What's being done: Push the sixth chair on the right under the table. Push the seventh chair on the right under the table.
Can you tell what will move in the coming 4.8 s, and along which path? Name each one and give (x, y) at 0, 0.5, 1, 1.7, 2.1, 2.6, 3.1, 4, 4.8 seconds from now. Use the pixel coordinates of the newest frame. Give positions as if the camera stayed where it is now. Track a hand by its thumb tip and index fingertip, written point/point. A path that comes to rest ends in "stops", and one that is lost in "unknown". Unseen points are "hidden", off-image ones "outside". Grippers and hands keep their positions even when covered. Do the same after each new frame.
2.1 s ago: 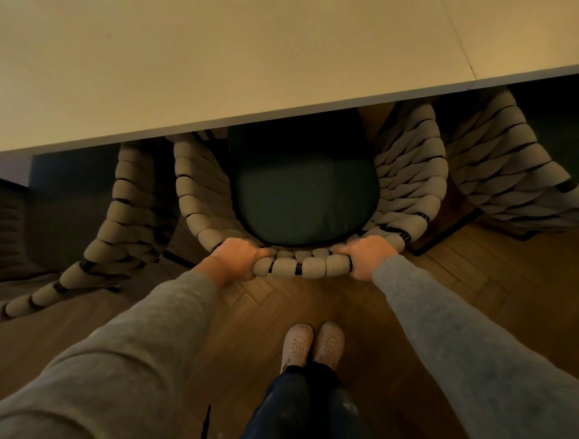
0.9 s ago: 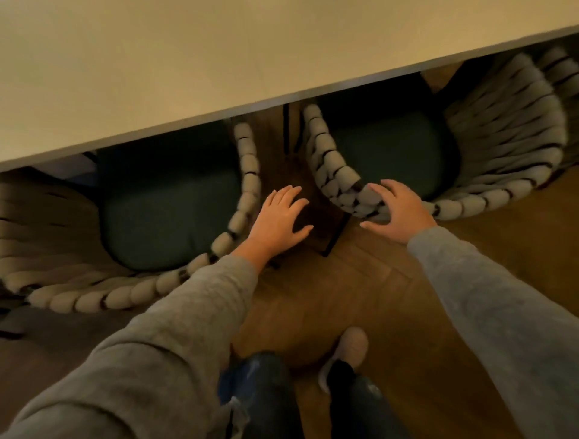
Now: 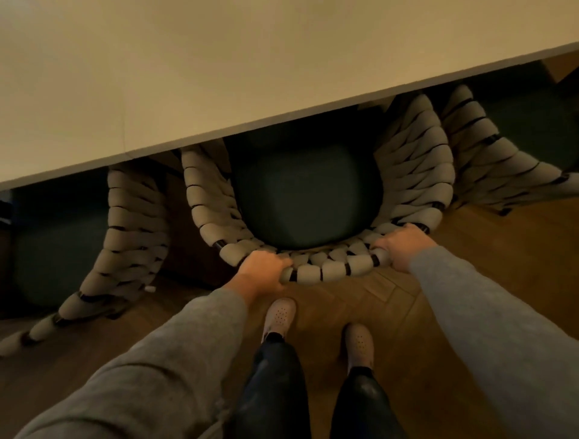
woven gray chair with green seat: (317, 190) (307, 198) (306, 194) (304, 191) (304, 198) stops
left hand: (289, 277)/(293, 259) (297, 297)/(295, 286) (290, 285)/(289, 274) (289, 293)/(286, 268) (319, 306)/(298, 273) (401, 287)/(392, 245) outside outside outside
right hand: (384, 257)/(370, 248) (393, 269)/(379, 262) (384, 260)/(370, 252) (375, 273)/(357, 239) (402, 272)/(384, 239) (481, 271)/(470, 232) outside outside outside

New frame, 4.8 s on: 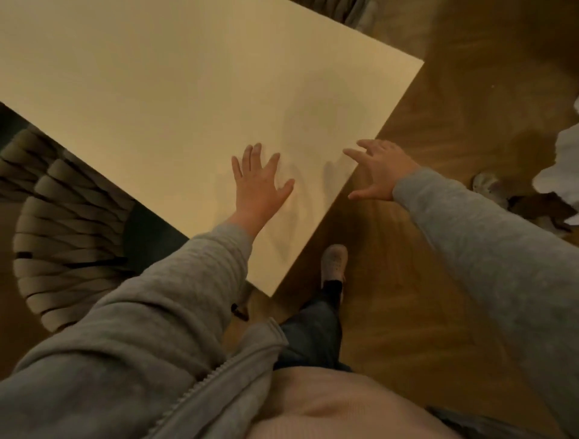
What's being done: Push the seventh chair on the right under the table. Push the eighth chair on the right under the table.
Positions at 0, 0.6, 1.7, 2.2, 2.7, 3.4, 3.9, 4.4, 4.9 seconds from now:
woven gray chair with dark brown seat: (342, 11) (342, 11) (342, 11) (342, 11) (283, 25) (328, 27) (316, 35) (309, 53) (314, 69)
left hand: (290, 179)/(274, 154) (314, 51)/(290, 40) outside outside outside outside outside outside outside
right hand: (347, 194)/(344, 145) (361, 34)/(353, 10) outside outside outside outside outside outside outside

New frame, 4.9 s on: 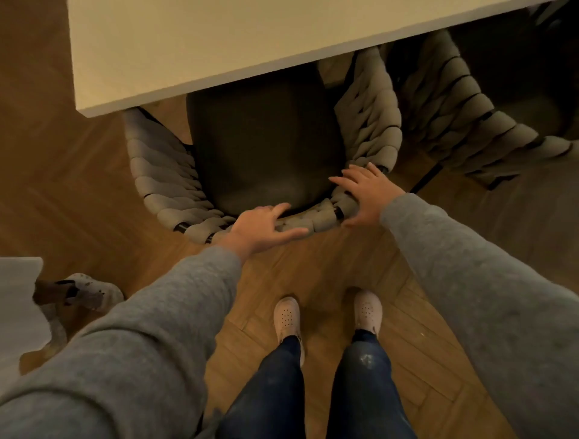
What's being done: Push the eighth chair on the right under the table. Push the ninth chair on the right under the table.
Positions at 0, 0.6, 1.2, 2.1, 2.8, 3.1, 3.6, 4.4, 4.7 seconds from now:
woven gray chair with dark brown seat: (498, 100) (498, 100) (498, 100) (475, 127) (459, 118) (455, 119) (443, 102) stops
left hand: (305, 231)/(288, 204) (504, 162)/(489, 129) outside/(565, 146) outside (562, 162)/(555, 149) (553, 162)/(549, 149) outside outside outside
right hand: (342, 222)/(332, 174) (542, 165)/(546, 113) outside outside outside outside outside outside outside

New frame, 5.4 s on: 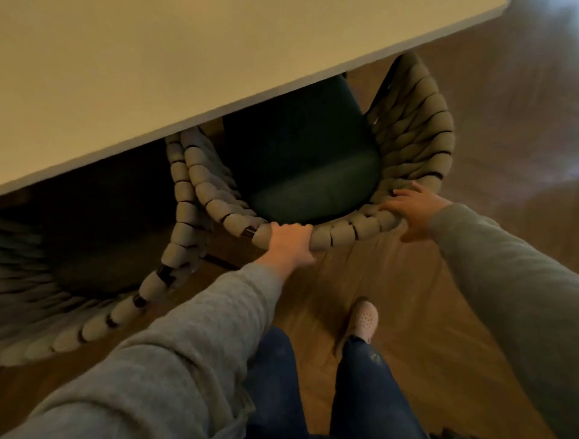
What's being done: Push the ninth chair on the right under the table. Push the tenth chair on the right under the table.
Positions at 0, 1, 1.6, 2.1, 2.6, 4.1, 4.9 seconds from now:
woven gray chair with dark brown seat: (104, 240) (104, 240) (104, 240) (104, 240) (104, 240) (125, 237) (137, 251)
woven gray chair with green seat: (317, 158) (373, 176) (412, 133) (418, 121) (417, 129) (109, 242) (109, 242)
left hand: (316, 255)/(311, 233) (355, 264)/(356, 253) (389, 221)/(390, 209) (386, 209)/(387, 195) (389, 224)/(380, 201) (17, 352)/(41, 328) (49, 388)/(71, 368)
right hand: (399, 239)/(377, 205) (444, 237)/(432, 234) (471, 185)/(458, 187) (468, 173)/(452, 172) (441, 216)/(407, 182) (129, 321)/(126, 307) (163, 341)/(159, 332)

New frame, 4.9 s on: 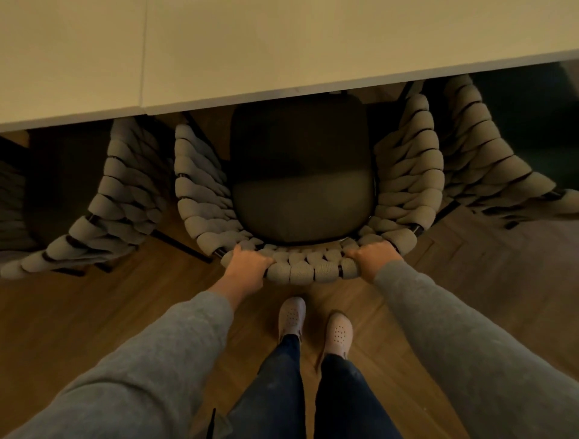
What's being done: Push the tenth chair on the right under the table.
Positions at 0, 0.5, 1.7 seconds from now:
woven gray chair with dark brown seat: (306, 186) (309, 174) (307, 167)
left hand: (262, 272)/(273, 263) (269, 255)/(279, 244) (273, 245)/(283, 232)
right hand: (359, 265)/(348, 257) (365, 249)/(350, 237) (361, 235)/(350, 222)

